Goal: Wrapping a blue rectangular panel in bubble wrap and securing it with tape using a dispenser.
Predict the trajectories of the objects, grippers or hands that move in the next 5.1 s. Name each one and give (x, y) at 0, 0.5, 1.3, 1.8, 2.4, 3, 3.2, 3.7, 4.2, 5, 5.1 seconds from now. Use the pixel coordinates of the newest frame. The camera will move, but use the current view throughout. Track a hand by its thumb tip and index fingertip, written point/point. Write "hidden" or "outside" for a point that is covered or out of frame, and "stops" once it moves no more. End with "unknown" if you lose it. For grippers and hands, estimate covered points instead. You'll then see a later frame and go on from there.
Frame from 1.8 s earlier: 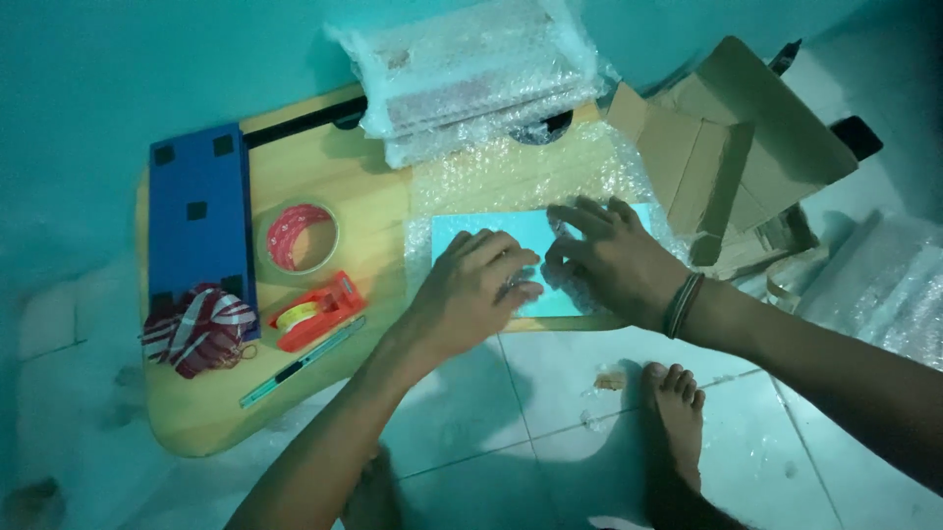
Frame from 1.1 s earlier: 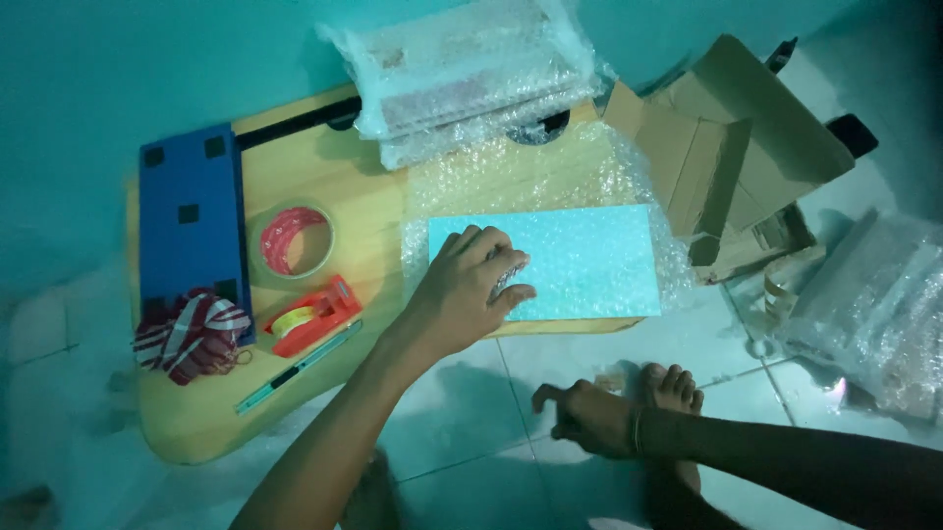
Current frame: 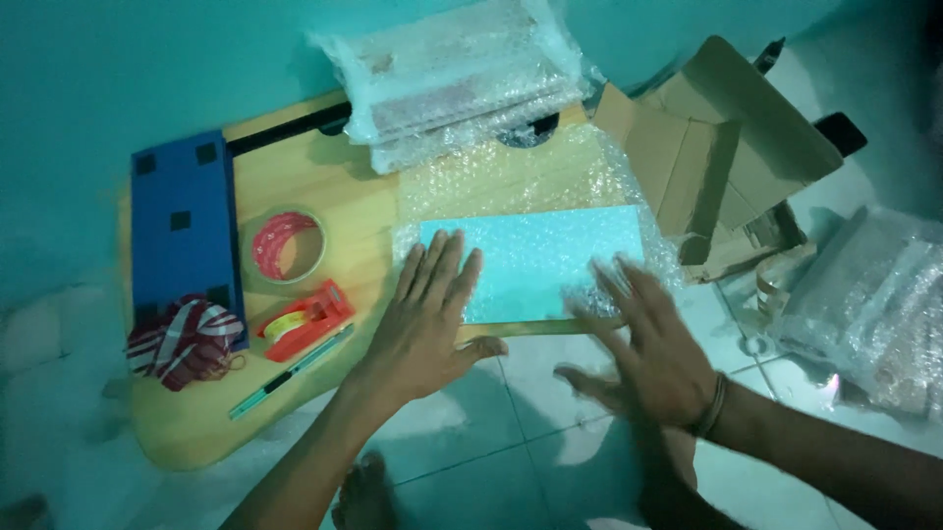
light blue rectangular panel: (533, 266) (534, 267) (534, 272) (530, 284) (542, 278) (543, 279) (548, 308) (538, 331) (534, 331) (535, 324) (537, 336)
clear bubble wrap sheet: (526, 222) (524, 223) (522, 228) (524, 244) (534, 252) (532, 253) (533, 273) (537, 290) (530, 289) (530, 278) (531, 294)
left hand: (506, 346)/(474, 253) (509, 348)/(428, 239) (491, 370)/(452, 255) (461, 355)/(450, 294) (427, 320)/(422, 289) (440, 328)/(429, 302) (408, 369)/(431, 335) (420, 355)/(435, 330) (406, 361)/(432, 339) (455, 402)/(431, 329) (473, 434)/(449, 340)
right hand: (561, 375)/(569, 304) (575, 340)/(608, 242) (606, 363)/(587, 257) (632, 330)/(601, 285) (677, 278)/(654, 249) (687, 281)/(677, 246) (695, 325)/(663, 284) (680, 329)/(647, 311) (602, 208)/(600, 162) (559, 207)/(547, 178) (557, 219)/(548, 202)

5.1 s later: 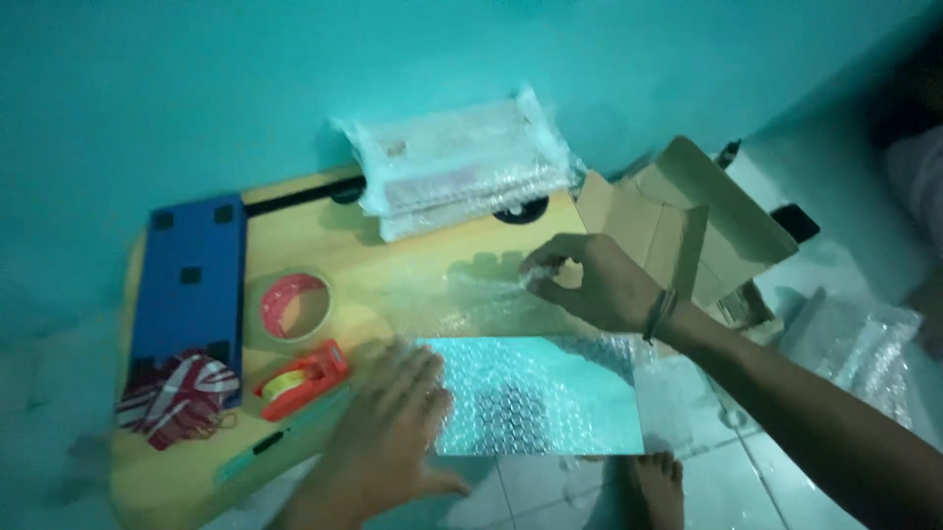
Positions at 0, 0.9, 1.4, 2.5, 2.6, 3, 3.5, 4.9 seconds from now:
light blue rectangular panel: (525, 395) (520, 358) stops
clear bubble wrap sheet: (519, 353) (511, 338) (526, 342) (508, 347) (514, 347) (515, 334) (520, 341) (519, 353)
left hand: (467, 493)/(444, 398) (522, 343)/(520, 296) (482, 293)/(482, 311) (422, 502)/(421, 482) (426, 467)/(428, 464) (565, 476)/(574, 491) (558, 293)/(539, 326) (492, 272)/(493, 287)
right hand: (540, 287)/(531, 273) (534, 332)/(537, 318) (543, 336)/(541, 333) (605, 284)/(588, 264) (612, 284)/(597, 266) (598, 288)/(575, 252) (593, 302)/(585, 297) (564, 346)/(575, 338)

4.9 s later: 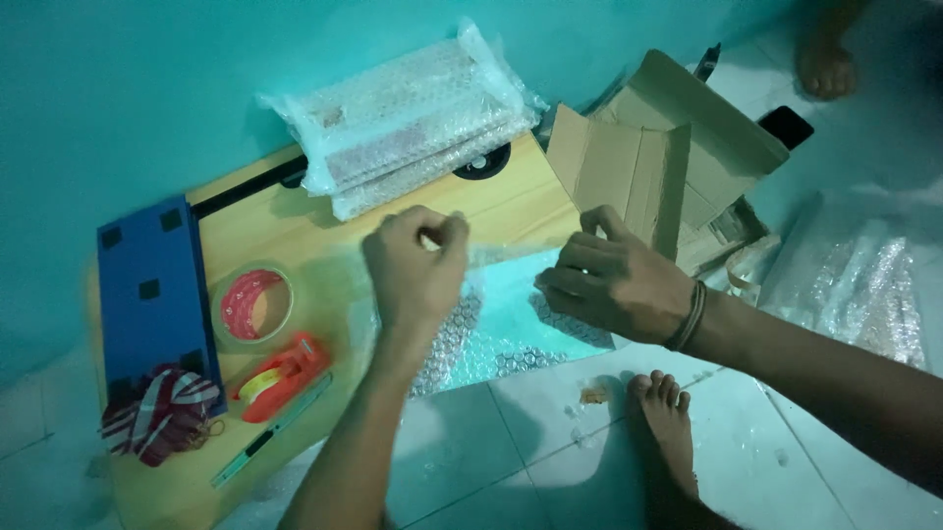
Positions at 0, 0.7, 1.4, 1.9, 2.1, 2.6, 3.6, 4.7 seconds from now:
light blue rectangular panel: (498, 321) (498, 321) (498, 321) (498, 321) (498, 321) (498, 321) (476, 313) (469, 321)
clear bubble wrap sheet: (495, 306) (478, 302) (466, 278) (466, 278) (466, 278) (466, 278) (464, 278) (458, 284)
left hand: (449, 221)/(453, 238) (452, 479)/(457, 470) (455, 474)/(452, 450) (560, 471)/(553, 468) (507, 388)/(510, 378) (540, 302)/(532, 266) (603, 302)/(589, 288) (603, 310)/(598, 297)
right hand: (540, 295)/(550, 286) (562, 244)/(565, 227) (643, 253)/(630, 220) (646, 263)/(633, 247) (618, 234)/(633, 231) (629, 249)/(627, 249) (622, 232)/(654, 263) (620, 240)/(628, 257)

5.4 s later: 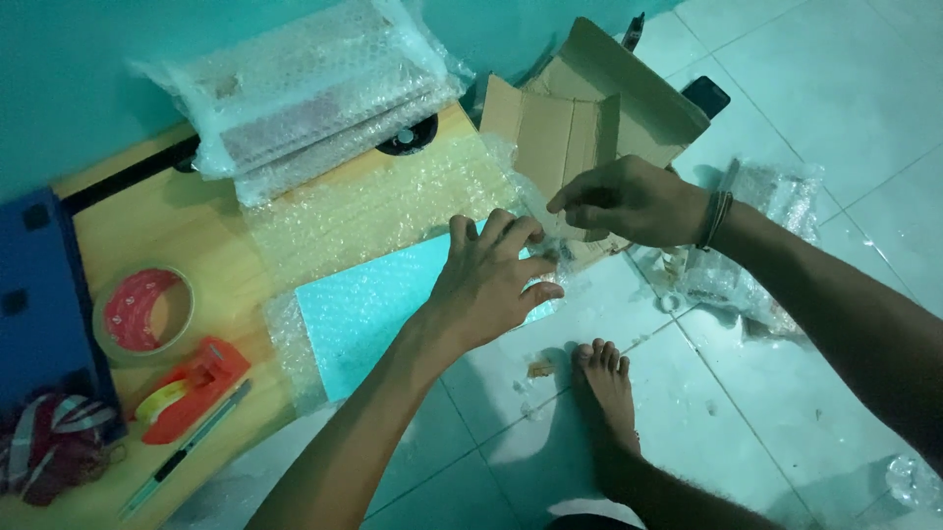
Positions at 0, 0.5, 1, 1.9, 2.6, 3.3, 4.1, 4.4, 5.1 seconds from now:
clear bubble wrap sheet: (407, 268) (407, 268) (406, 267) (395, 259) (423, 256) (414, 271) stops
left hand: (559, 284)/(549, 271) (559, 286)/(551, 270) (564, 288)/(551, 267) (543, 277)/(565, 232) (286, 221)/(221, 170) (307, 246)/(290, 233) (335, 236)/(335, 240) (339, 252)/(340, 259) (326, 276)/(323, 272)
right hand: (577, 215)/(566, 212) (584, 218)/(576, 225) (587, 229)/(590, 237) (472, 163)/(481, 152) (331, 212)/(318, 176) (341, 213)/(343, 209) (349, 186)/(355, 204) (348, 149)/(342, 153) (544, 379)/(539, 357)

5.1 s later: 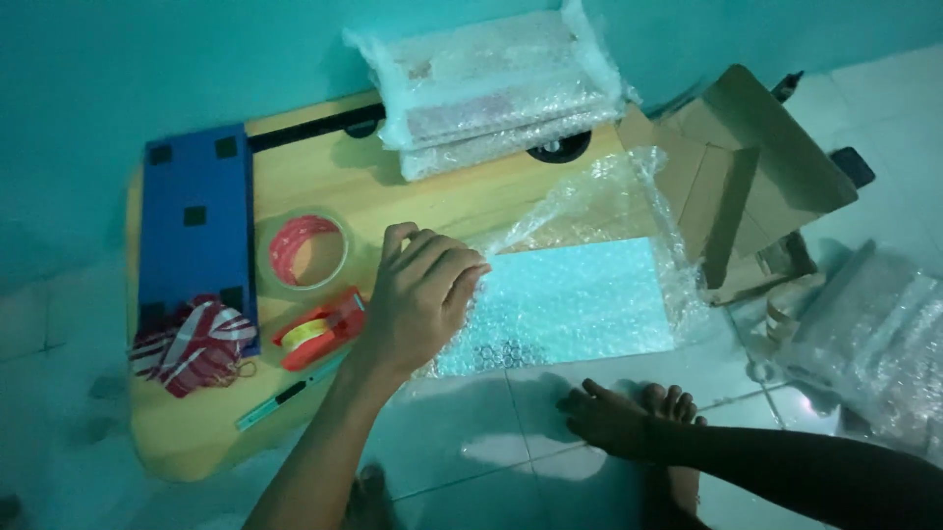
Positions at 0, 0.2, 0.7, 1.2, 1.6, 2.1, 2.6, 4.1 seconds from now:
clear bubble wrap sheet: (557, 277) (560, 281) (562, 282) (555, 283) (545, 286) (543, 304) stops
left hand: (481, 268)/(482, 264) (477, 274)/(477, 271) (457, 286)/(473, 258) (449, 245)/(460, 227) (434, 230)/(449, 205) (444, 329)/(455, 289) (457, 336)/(457, 317) (478, 350)/(459, 332)
right hand: (606, 415)/(607, 392) (599, 438)/(592, 414) (720, 311)/(722, 324) (638, 252)/(583, 167) (646, 239)/(659, 221) (641, 299)/(628, 271) (688, 317)/(662, 301) (675, 266)/(683, 270)

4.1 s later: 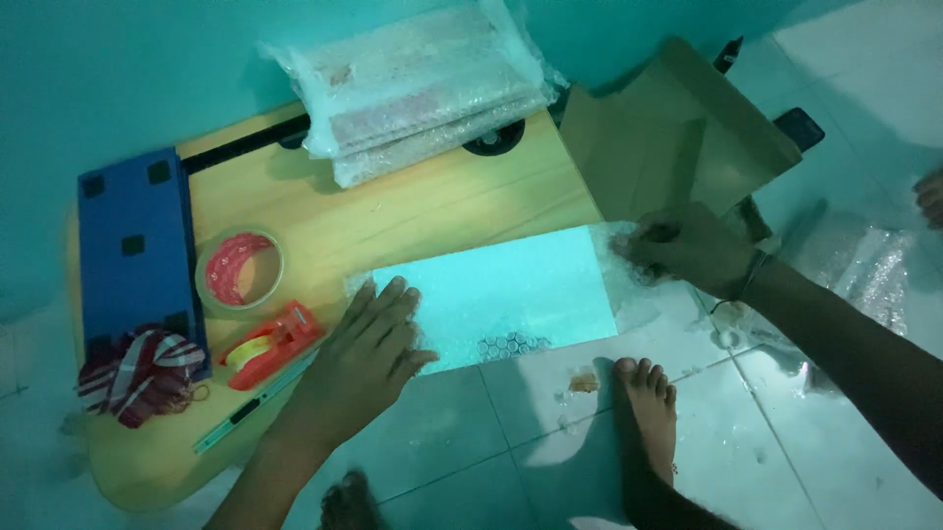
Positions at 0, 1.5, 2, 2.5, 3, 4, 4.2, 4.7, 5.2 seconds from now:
left hand: (431, 354)/(412, 338) (427, 359)/(423, 319) (431, 359)/(425, 316) (427, 360)/(425, 319) (431, 356)/(426, 315) (426, 356)/(421, 317) stops
right hand: (624, 252)/(634, 255) (631, 232)/(624, 235) (662, 215)/(648, 215) (680, 217)/(676, 198) (666, 212)/(666, 204) (598, 399)/(626, 367) (598, 395)/(630, 365) (558, 413)/(557, 399) (550, 441)/(555, 412)

